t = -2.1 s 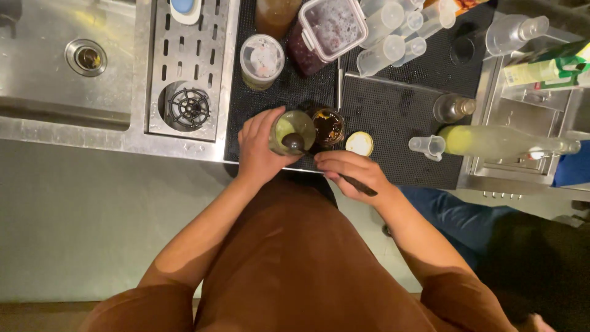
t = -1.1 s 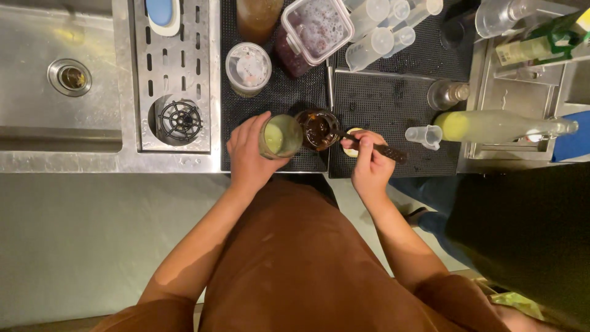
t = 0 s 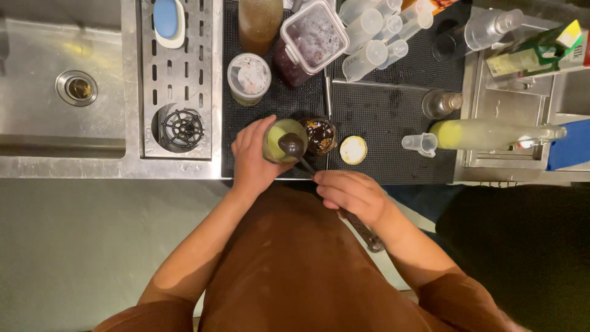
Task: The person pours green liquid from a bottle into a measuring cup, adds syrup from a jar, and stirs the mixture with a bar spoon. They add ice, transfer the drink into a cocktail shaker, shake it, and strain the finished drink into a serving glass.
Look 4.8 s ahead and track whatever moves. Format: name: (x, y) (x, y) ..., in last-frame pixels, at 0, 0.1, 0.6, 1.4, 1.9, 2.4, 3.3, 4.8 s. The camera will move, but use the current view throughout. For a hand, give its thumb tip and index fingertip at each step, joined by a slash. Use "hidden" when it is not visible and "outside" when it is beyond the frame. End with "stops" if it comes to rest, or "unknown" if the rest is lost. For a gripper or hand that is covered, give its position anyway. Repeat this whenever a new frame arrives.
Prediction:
clear plastic shaker cup: (284, 141) (283, 141) (286, 140) (302, 134) (290, 138) (286, 135) (292, 134) (304, 140)
metal bar spoon with perforated end: (330, 192) (335, 196) (324, 180) (335, 135) (378, 131) (368, 143) (377, 153) (349, 146)
left hand: (295, 161)/(273, 117) (295, 161)/(272, 116) (295, 158)/(274, 115) (309, 146)/(292, 109) (303, 152)/(280, 113) (300, 150)/(275, 112) (297, 155)/(282, 111) (301, 153)/(293, 117)
right hand: (321, 196)/(323, 186) (325, 205)/(329, 192) (325, 193)/(321, 185) (356, 129)/(342, 131) (398, 124)/(383, 127) (367, 136)/(363, 135) (390, 152)/(377, 148) (363, 139)/(347, 142)

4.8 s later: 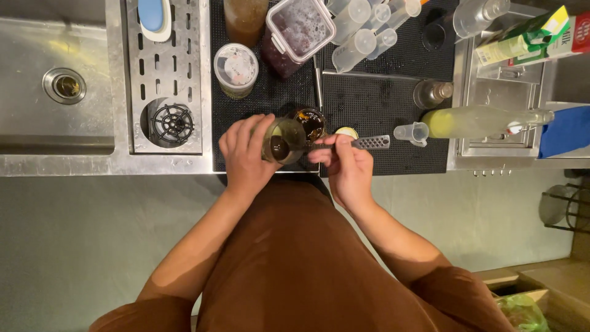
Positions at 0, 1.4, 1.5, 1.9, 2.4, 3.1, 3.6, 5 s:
clear plastic shaker cup: (284, 141) (303, 181) (330, 190) (468, 200) (551, 172) (526, 145) (542, 144) outside
metal bar spoon with perforated end: (332, 146) (342, 105) (338, 109) stops
sliding steel ice bin lid: (502, 98) (502, 98) (502, 98) (502, 98) (541, 101) outside stops
left hand: (283, 153)/(270, 118) (325, 203)/(295, 151) (347, 211)/(326, 159) (479, 222)/(462, 171) (549, 188)/(557, 151) (534, 157)/(518, 130) (547, 155)/(543, 135) outside
right hand: (344, 138)/(328, 141) (348, 111)/(338, 101) (354, 136)/(343, 122) (505, 158)/(497, 156) (551, 112)/(547, 113) (501, 114)/(501, 112) (489, 90)/(484, 87) outside

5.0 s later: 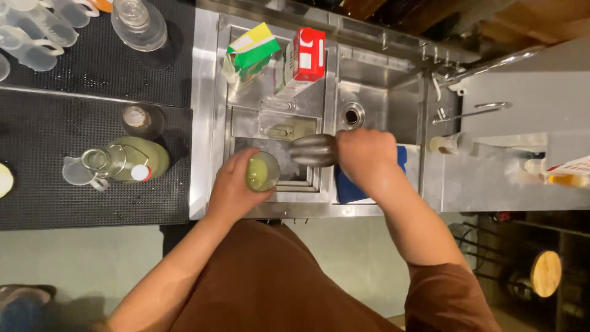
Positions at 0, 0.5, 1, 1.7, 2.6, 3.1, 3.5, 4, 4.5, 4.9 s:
clear plastic shaker cup: (262, 172) (204, 206) (212, 184) (255, 186) (39, 178) outside outside outside outside outside
clear domed shaker strainer top: (144, 121) (144, 121) (144, 121) (144, 121) (144, 121) (157, 97) (170, 74) outside outside outside
small clear shaker cap: (135, 116) (135, 116) (135, 116) (135, 116) (135, 116) (151, 94) (167, 73) outside hidden hidden
metal ice scoop: (316, 150) (285, 151) (266, 151) (318, 154) (234, 170) (234, 170) (234, 170) hidden hidden hidden
left hand: (272, 189)/(256, 150) (226, 215)/(190, 185) (229, 199)/(199, 161) (266, 207)/(250, 163) (30, 178)/(28, 159) unknown
right hand: (341, 146)/(341, 150) (275, 155)/(276, 153) (283, 148)/(283, 145) (338, 147)/(347, 150) (82, 163)/(84, 136) (175, 65)/(188, 63) (125, 79)/(149, 60) outside outside outside

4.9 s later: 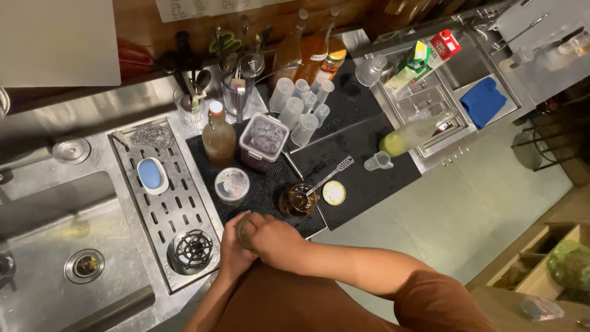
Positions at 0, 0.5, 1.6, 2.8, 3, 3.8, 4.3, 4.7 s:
clear plastic shaker cup: (243, 234) (242, 245) (276, 229) (315, 220) (317, 234) (320, 207) (316, 221) (307, 227)
clear domed shaker strainer top: (247, 231) (244, 240) (286, 190) (345, 172) (339, 182) (346, 159) (344, 168) (336, 170)
small clear shaker cap: hidden hidden (290, 172) (358, 156) (348, 164) (355, 140) (354, 149) (346, 150)
left hand: (264, 241)/(244, 213) (257, 256)/(241, 227) (289, 266)/(262, 211) (187, 258)/(185, 251) (188, 256)/(187, 248) (205, 250)/(204, 244) (210, 241)/(209, 237) (220, 234)/(219, 229)
right hand: (254, 244)/(249, 225) (247, 258)/(245, 235) (267, 237)/(305, 162) (345, 190)/(344, 151) (363, 184)/(342, 154) (354, 179)/(317, 157) (353, 192)/(324, 156) (357, 196)/(327, 155)

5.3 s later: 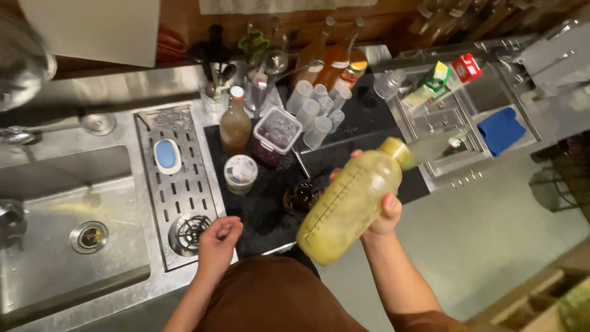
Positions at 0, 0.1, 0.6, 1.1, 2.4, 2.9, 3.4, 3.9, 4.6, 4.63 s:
clear plastic shaker cup: (343, 214) (363, 202) (348, 198) (353, 197) (270, 221) (259, 225) (268, 224) (296, 187) (300, 217) (301, 216)
clear domed shaker strainer top: (379, 169) (389, 151) (370, 152) (380, 151) (269, 216) (257, 221) (263, 224) (265, 214) (303, 211) (303, 212)
small clear shaker cap: (395, 150) (396, 136) (377, 139) (389, 135) (269, 211) (247, 220) (175, 234) (241, 232) (247, 271) (262, 286)
left hand: (239, 224)/(238, 218) (238, 229)/(236, 223) (236, 228)/(235, 222) (241, 225)/(241, 219) (275, 246)/(251, 188) (263, 222)/(248, 201) (180, 243)/(160, 228) (251, 247)/(235, 220) (275, 268)/(213, 247) (277, 275)/(214, 255)
right hand: (405, 177)/(364, 146) (403, 179)/(364, 146) (384, 175)/(351, 146) (386, 175)/(350, 147) (266, 245)/(270, 192) (251, 244)/(255, 194) (266, 244)/(263, 200) (292, 221)/(255, 194) (290, 242)/(300, 185) (291, 243)/(300, 185)

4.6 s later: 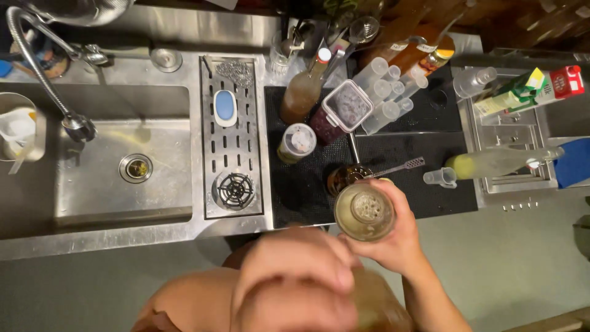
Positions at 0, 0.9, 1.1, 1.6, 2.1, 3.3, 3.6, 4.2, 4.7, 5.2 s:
clear plastic shaker cup: (362, 213) (363, 226) (389, 190) (415, 183) (334, 179) (338, 178) (340, 174) (307, 188) (310, 198) (341, 189)
clear domed shaker strainer top: (366, 209) (384, 218) (452, 181) (492, 165) (369, 173) (390, 156) (399, 154) (337, 174) (338, 192) (313, 198)
small clear shaker cap: (373, 304) (254, 147) (245, 154) (239, 147) (224, 180) (218, 161) (221, 161) (221, 161) (224, 164) (276, 202)
left hand: (377, 290)/(327, 254) (263, 158)/(249, 136) (249, 161)/(241, 145) (242, 157)/(234, 140) (232, 187)/(218, 173) (222, 171)/(215, 153) (224, 176)/(207, 154) (229, 181)/(212, 165) (232, 173)/(221, 160) (287, 220)/(275, 190)
right hand: (343, 235)/(372, 182) (364, 253)/(383, 189) (404, 222)/(429, 160) (440, 208)/(472, 150) (341, 200)/(362, 152) (349, 190)/(373, 144) (363, 181)/(382, 139) (312, 201)/(331, 158) (308, 222)/(338, 169) (326, 210)/(315, 171)

